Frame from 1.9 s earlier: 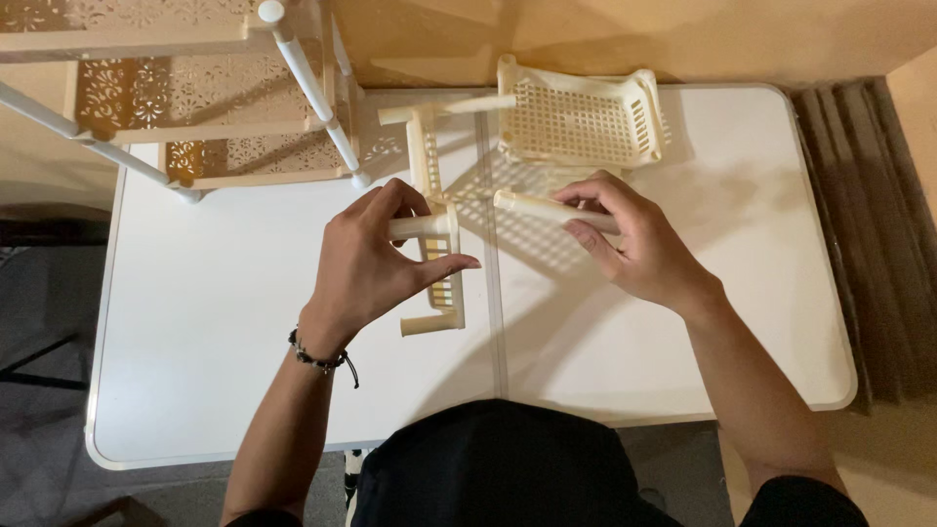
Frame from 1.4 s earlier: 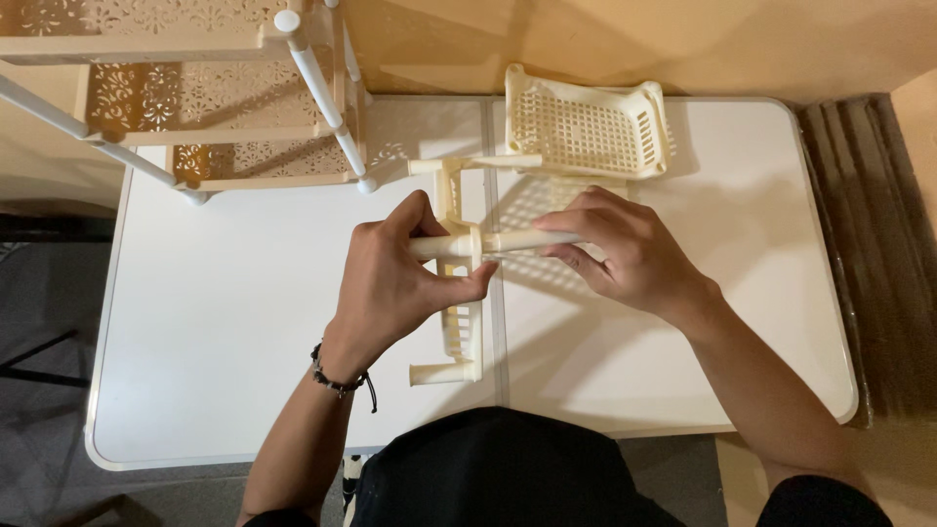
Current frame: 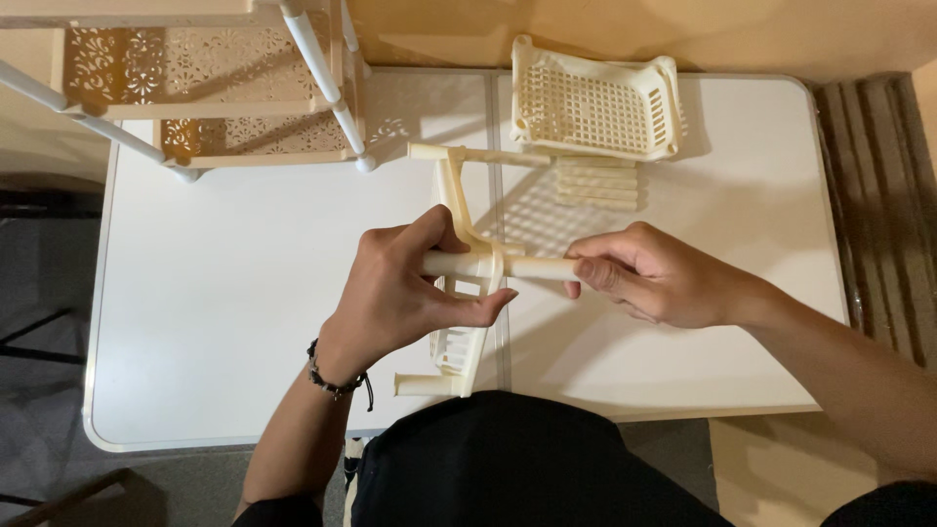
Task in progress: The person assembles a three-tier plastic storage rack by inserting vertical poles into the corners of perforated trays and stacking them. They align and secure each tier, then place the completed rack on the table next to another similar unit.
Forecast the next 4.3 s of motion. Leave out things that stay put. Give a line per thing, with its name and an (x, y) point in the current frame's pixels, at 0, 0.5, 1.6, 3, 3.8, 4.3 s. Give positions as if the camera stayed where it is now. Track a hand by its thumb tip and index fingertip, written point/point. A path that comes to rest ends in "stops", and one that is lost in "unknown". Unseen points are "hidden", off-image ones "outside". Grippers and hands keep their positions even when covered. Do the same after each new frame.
cream perforated tray with legs: (463, 263) (464, 275) (457, 235) (455, 215) (451, 242) (453, 243)
cream plastic pole: (564, 269) (560, 274) (558, 268) (536, 132) (483, 165) (480, 167)
left hand: (502, 298)/(453, 265) (508, 310)/(449, 272) (509, 299)/(445, 270) (452, 131)/(425, 133) (424, 361)/(384, 290) (467, 332)/(419, 274)
right hand: (572, 277)/(572, 296) (578, 293)/(566, 273) (548, 280)/(549, 256) (543, 147)/(545, 125) (616, 216)/(618, 208) (604, 235)/(607, 222)

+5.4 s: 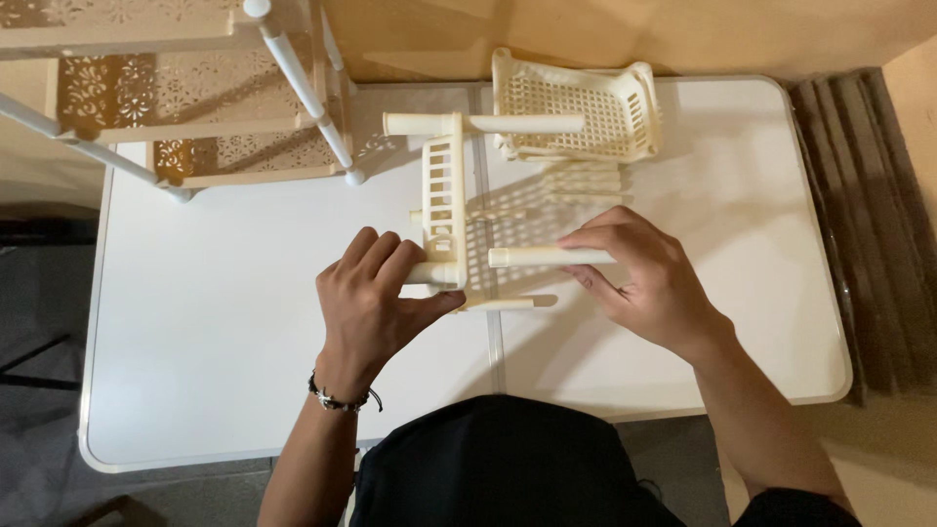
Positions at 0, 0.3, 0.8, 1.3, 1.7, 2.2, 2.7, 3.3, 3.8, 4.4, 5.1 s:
cream perforated tray with legs: (444, 202) (448, 204) (450, 208) (453, 203) (458, 212) (452, 207) (452, 211) (423, 217) (446, 240) (448, 259) (502, 258)
cream plastic pole: (524, 124) (531, 124) (534, 131) (541, 126) (552, 136) (551, 122) (555, 123) (424, 59) (344, 153) (345, 195) (415, 193)
cream plastic pole: (553, 256) (534, 271) (539, 279) (544, 283) (543, 298) (540, 294) (533, 301) (440, 267) (356, 308) (356, 313) (427, 309)
left hand: (464, 290)/(413, 274) (462, 294)/(412, 277) (469, 303)/(413, 284) (470, 310)/(417, 286) (476, 308)/(412, 296) (475, 307)/(409, 295) (476, 317)/(406, 298) (390, 274)/(350, 286) (384, 297)/(367, 295) (398, 310)/(381, 313) (455, 313)/(439, 303)
right hand: (567, 273)/(569, 247) (560, 269)/(551, 260) (551, 289)/(544, 265) (541, 294)/(548, 263) (552, 300)/(551, 291) (544, 308)/(536, 297) (535, 311)/(520, 309) (589, 229)/(576, 251) (543, 254)/(537, 234) (536, 257)/(532, 242) (589, 260)/(585, 244)

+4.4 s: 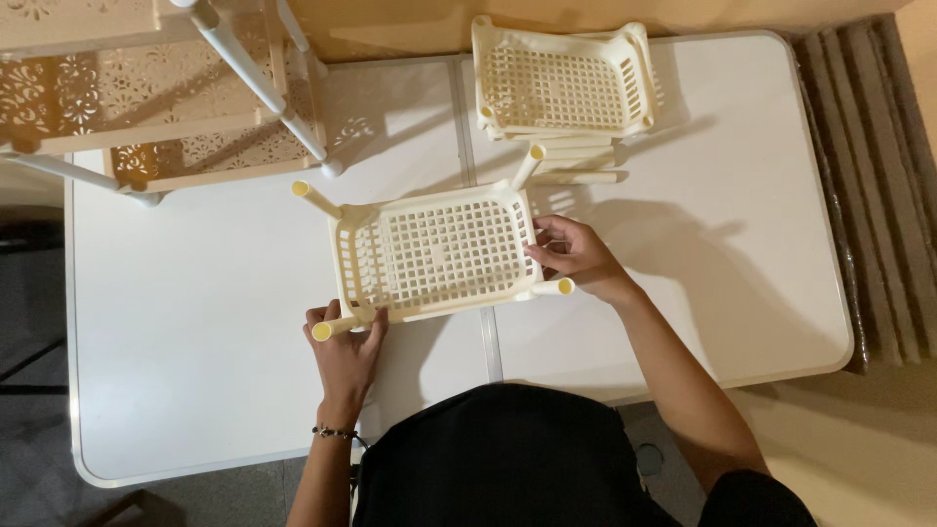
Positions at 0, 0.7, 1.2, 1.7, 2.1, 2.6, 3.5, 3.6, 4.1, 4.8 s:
cream perforated tray with legs: (436, 256) (493, 252) (496, 271) (496, 271) (496, 271) (496, 271) (496, 271) (496, 271) (496, 271) (515, 282)
cream plastic pole: (318, 201) (392, 195) (395, 204) (395, 204) (395, 204) (395, 204) (395, 204) (395, 204) (395, 204) (410, 204)
cream plastic pole: (338, 326) (413, 319) (412, 334) (412, 334) (412, 334) (412, 334) (412, 334) (412, 334) (412, 334) (470, 319)
cream perforated tray: (562, 81) (562, 81) (562, 81) (562, 81) (552, 89) (574, 20) (587, 193) (579, 193) (659, 175) (659, 185)
left hand: (387, 315)/(370, 317) (445, 316)/(429, 305) (342, 254)/(367, 257) (439, 95)/(438, 107) (469, 112)/(459, 119) (443, 58)/(436, 77) (418, 252)/(428, 260) (414, 266)/(422, 273) (402, 365)/(400, 317) (478, 333)/(478, 304)
right hand: (528, 251)/(523, 235) (584, 252)/(580, 233) (634, 203)/(619, 199) (653, 115)/(657, 122) (632, 123)/(632, 125) (704, 72)/(696, 67) (510, 300)/(475, 289) (514, 301)/(484, 294) (578, 264)/(533, 253) (602, 249)/(596, 205)

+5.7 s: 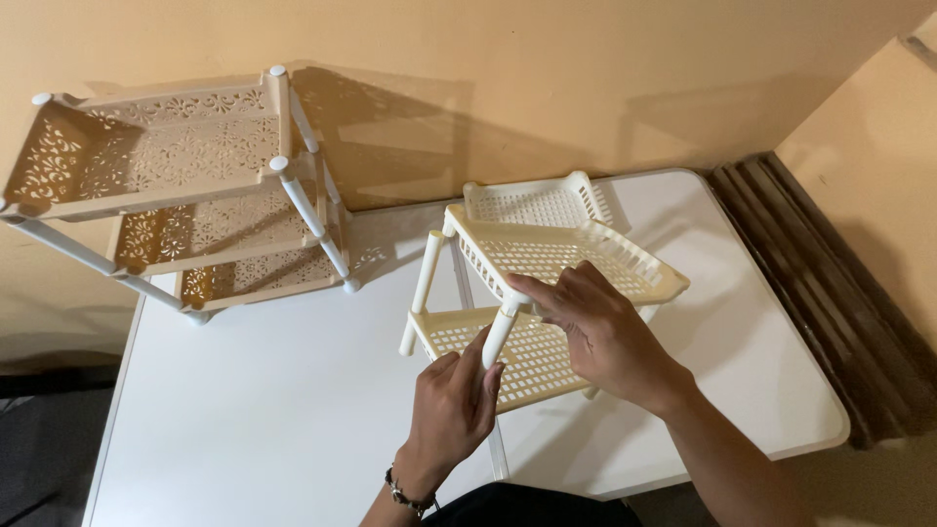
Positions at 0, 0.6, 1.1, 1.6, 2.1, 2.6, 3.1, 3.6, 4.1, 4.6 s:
cream perforated tray with legs: (512, 356) (515, 357) (513, 356) (493, 347) (493, 361) (501, 381) (494, 372) (488, 372) (488, 368) (485, 416)
cream plastic pole: (426, 272) (429, 273) (429, 271) (434, 260) (446, 278) (409, 283) (397, 282) (422, 288) (427, 306) (444, 391)
cream plastic pole: (495, 341) (499, 340) (503, 342) (519, 350) (534, 372) (458, 347) (437, 337) (504, 375) (548, 416) (572, 461)
cream perforated tray: (564, 261) (564, 260) (565, 261) (546, 266) (565, 298) (536, 279) (527, 271) (557, 287) (566, 302) (533, 328)
left hand: (499, 364)/(492, 324) (506, 367)/(496, 327) (507, 368)/(497, 326) (518, 375)/(510, 335) (533, 403)/(534, 353) (464, 370)/(461, 328) (441, 363)/(444, 324) (510, 399)/(503, 344) (508, 423)/(509, 376) (452, 403)/(453, 391)
right hand: (555, 315)/(510, 274) (535, 321)/(516, 273) (536, 327)/(518, 281) (575, 284)/(551, 265) (576, 331)/(517, 274) (579, 362)/(561, 303) (604, 319)/(585, 296) (535, 367)/(526, 317) (590, 400)/(594, 383) (665, 445)/(647, 420)

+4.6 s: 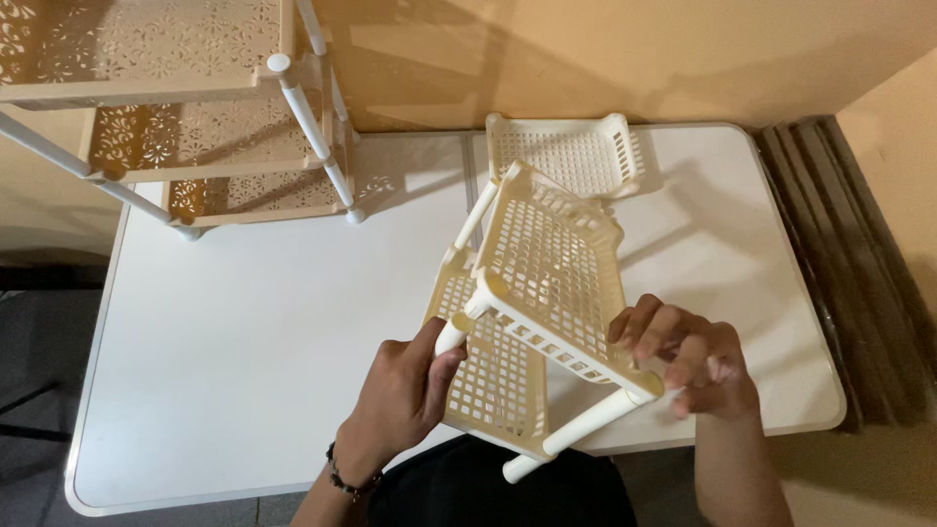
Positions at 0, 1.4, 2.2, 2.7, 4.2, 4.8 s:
cream perforated tray with legs: (490, 366) (416, 284) (414, 277) (428, 303) (395, 280) (399, 275)
cream plastic pole: (452, 337) (508, 339) (505, 341) (514, 378) (497, 358) (500, 358)
cream plastic pole: (589, 422) (531, 364) (527, 358) hidden hidden hidden
cream perforated tray: (553, 278) (504, 225) (499, 225) (512, 249) (531, 221) (529, 227)
left hand: (462, 350)/(463, 338) (523, 355)/(509, 322) (511, 361)/(492, 348) (471, 320)/(461, 291) (470, 324)/(469, 277) (468, 330)/(468, 283)
right hand: (687, 413)/(671, 386) (550, 331)/(551, 308) (554, 336)/(555, 308) (562, 350)/(577, 329) (556, 294)/(588, 240) (543, 309)/(575, 252)

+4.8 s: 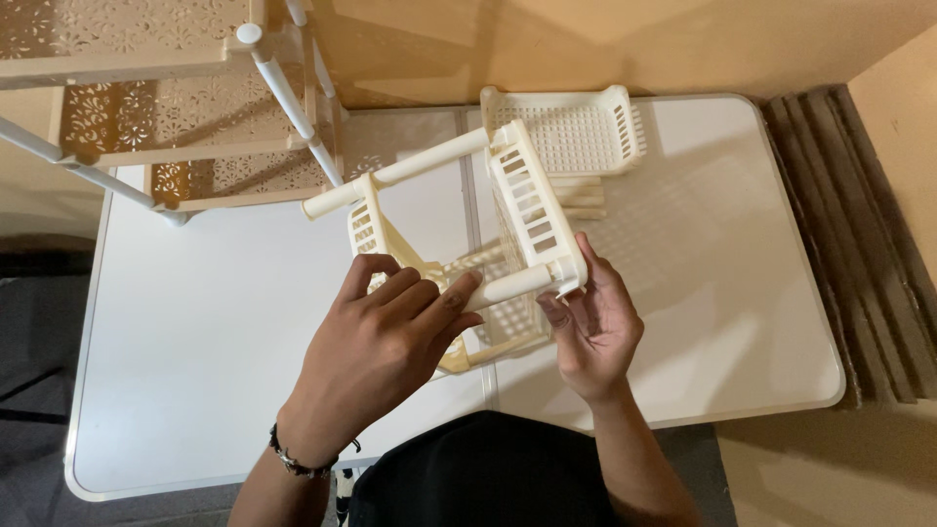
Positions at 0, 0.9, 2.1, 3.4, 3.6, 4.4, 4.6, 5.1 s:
cream perforated tray with legs: (398, 263) (418, 269) (411, 275) (408, 271) (406, 271) (409, 289) (409, 290) (414, 284)
cream plastic pole: (502, 348) (503, 356) hidden (477, 256) (474, 261) (466, 282) (466, 282) (470, 272)
cream plastic pole: hidden hidden (487, 305) (458, 170) (455, 177) (466, 203) (465, 201) (474, 194)
cream perforated tray: (533, 214) (547, 254) (555, 271) (536, 260) (529, 267) (540, 311) (537, 311) (540, 304)
left hand: (470, 321)/(470, 272) (496, 349)/(497, 308) (494, 382)/(504, 341) (468, 323)/(510, 273) (463, 328)/(504, 275) (467, 348)/(531, 306) (464, 351)/(526, 308) (464, 346)/(534, 315)
right hand: (547, 298)/(581, 239) (591, 196)/(545, 195) (570, 264)/(570, 213) (560, 328)/(573, 281) (554, 336)/(565, 290) (606, 205)/(545, 173) (591, 210)/(526, 183) (619, 220)/(559, 201)

